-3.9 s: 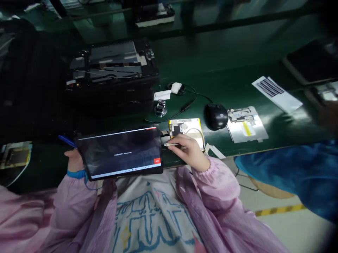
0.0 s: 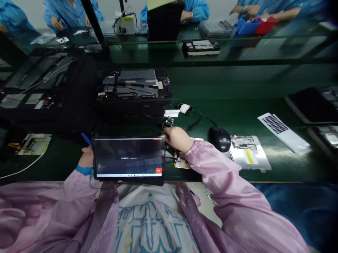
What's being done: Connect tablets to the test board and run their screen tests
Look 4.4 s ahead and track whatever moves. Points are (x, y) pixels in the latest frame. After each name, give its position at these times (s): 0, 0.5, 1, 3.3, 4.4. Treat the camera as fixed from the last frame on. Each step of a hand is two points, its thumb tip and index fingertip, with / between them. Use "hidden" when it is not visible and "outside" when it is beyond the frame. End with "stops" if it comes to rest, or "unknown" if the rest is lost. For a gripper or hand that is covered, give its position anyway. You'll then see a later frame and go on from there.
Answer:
black cable with plug: (193, 126) (195, 128) (197, 128) (184, 132) (184, 132)
right hand: (165, 137)/(163, 137) (172, 150)/(169, 149) (169, 161)/(166, 158) (166, 160)/(164, 159) (102, 209)/(96, 193)

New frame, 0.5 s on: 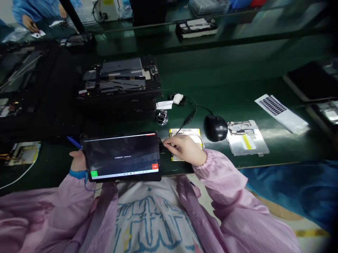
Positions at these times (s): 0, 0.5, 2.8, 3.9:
black cable with plug: (188, 119) (190, 119) (176, 125) (176, 125)
right hand: (165, 145)/(163, 144) (164, 156)/(161, 154) (160, 157)/(158, 155) (99, 213)/(91, 198)

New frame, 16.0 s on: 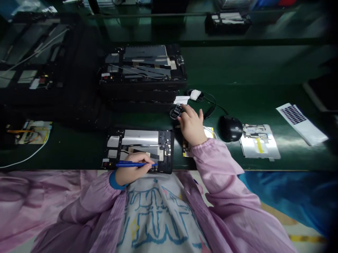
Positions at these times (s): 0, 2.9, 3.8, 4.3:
black tablet: (139, 148) hidden (124, 50) (124, 50)
black tablet: (143, 65) (143, 65) (162, 145) (137, 155)
blue pen: (135, 164) (103, 147) (88, 161) (94, 164)
left hand: (150, 164)/(153, 166) (108, 140)/(119, 135) (93, 148)/(103, 145) (103, 154)/(105, 155)

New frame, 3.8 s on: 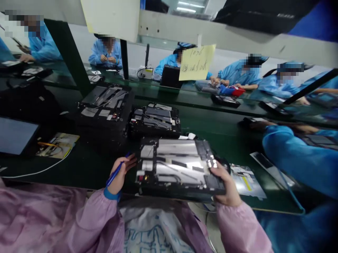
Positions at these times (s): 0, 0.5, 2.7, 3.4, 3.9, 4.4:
black tablet: (178, 166) (153, 176) (153, 181) (144, 177) (162, 184) (162, 184)
blue pen: (116, 172) (118, 176) (115, 175) (123, 166) (184, 163) (194, 161)
left hand: (125, 161)/(129, 161) (128, 169)/(126, 171) (131, 167)/(121, 168) (135, 162)/(127, 161) (188, 163)/(186, 163) (200, 162)/(197, 160)
right hand: (207, 165)/(202, 156) (168, 179)/(177, 161) unknown

